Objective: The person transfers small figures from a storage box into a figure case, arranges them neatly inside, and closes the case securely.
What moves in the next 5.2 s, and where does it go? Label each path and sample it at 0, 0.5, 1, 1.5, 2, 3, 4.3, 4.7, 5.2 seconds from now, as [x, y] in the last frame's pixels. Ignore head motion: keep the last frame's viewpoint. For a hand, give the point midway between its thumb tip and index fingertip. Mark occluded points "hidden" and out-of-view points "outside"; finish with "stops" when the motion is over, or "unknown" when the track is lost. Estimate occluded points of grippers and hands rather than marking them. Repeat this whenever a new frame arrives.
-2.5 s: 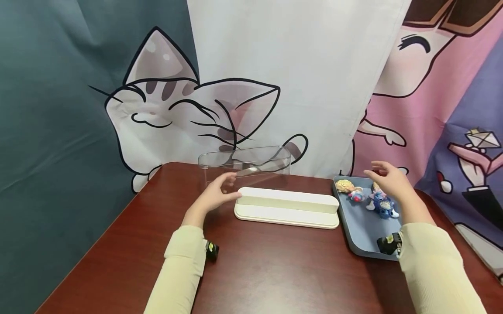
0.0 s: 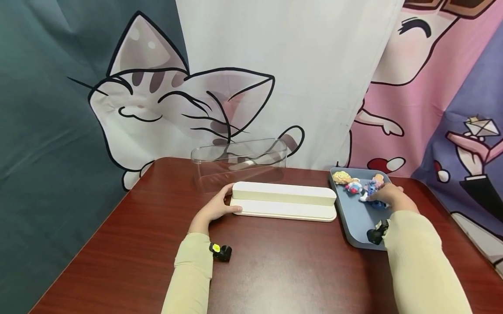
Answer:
blue Stitch figure with large ears: [375, 199] [374, 198] [376, 197] [375, 197] [374, 197] [376, 188] [364, 177] [359, 176] [350, 173]
right hand: [377, 195] [377, 196] [381, 196] [383, 199] [382, 197] [376, 191] [364, 178] [358, 176] [350, 174]

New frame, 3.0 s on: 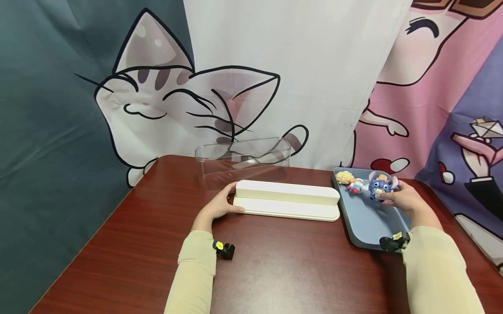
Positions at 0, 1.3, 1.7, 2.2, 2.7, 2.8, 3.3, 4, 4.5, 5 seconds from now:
blue Stitch figure with large ears: [380, 188] [368, 177] [363, 176] [354, 173] [349, 172] [348, 172] [340, 171] [331, 171] [328, 170] [322, 170]
right hand: [380, 192] [368, 178] [362, 176] [354, 174] [349, 173] [348, 173] [341, 172] [332, 172] [328, 171] [322, 172]

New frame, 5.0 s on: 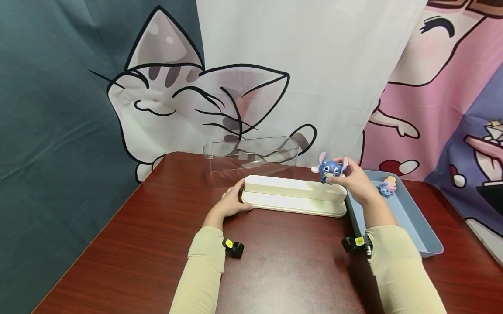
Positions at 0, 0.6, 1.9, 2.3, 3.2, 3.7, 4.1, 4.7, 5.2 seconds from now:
blue Stitch figure with large ears: [330, 170] [324, 171] [308, 171] [304, 172] [297, 173] [291, 173] [287, 174] [280, 177] [274, 179]
right hand: [330, 172] [324, 173] [308, 174] [304, 174] [298, 175] [293, 174] [289, 176] [281, 178] [276, 181]

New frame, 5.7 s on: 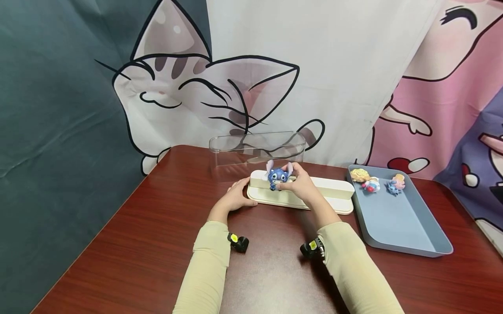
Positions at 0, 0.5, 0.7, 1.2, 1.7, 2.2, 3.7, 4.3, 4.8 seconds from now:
blue Stitch figure with large ears: [277, 177] [271, 181] [270, 182] [268, 182] [268, 182] stops
right hand: [279, 179] [273, 184] [272, 184] [269, 179] [269, 184] stops

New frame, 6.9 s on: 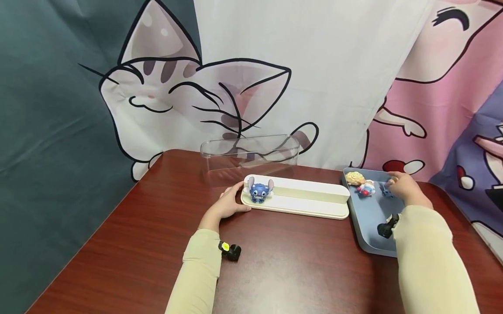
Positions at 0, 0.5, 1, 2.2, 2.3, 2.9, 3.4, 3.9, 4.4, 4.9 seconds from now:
small pink and blue figure: [387, 188] [388, 189] [387, 194] [389, 182] [390, 181] [391, 179] [388, 172] [382, 166] [378, 162] [373, 162]
right hand: [390, 179] [389, 188] [391, 198] [389, 185] [387, 182] [386, 180] [388, 172] [382, 165] [375, 161] [373, 161]

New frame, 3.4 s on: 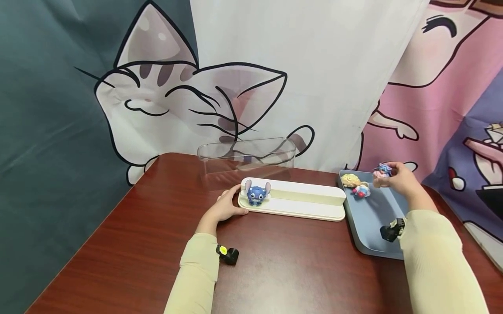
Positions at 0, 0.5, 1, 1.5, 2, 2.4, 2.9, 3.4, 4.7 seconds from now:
small pink and blue figure: [383, 174] [377, 167] [373, 163] [369, 164] [362, 161] [361, 161] [356, 161] [352, 160] [336, 161]
right hand: [382, 174] [376, 167] [370, 163] [368, 163] [362, 160] [361, 160] [357, 160] [351, 159] [334, 161]

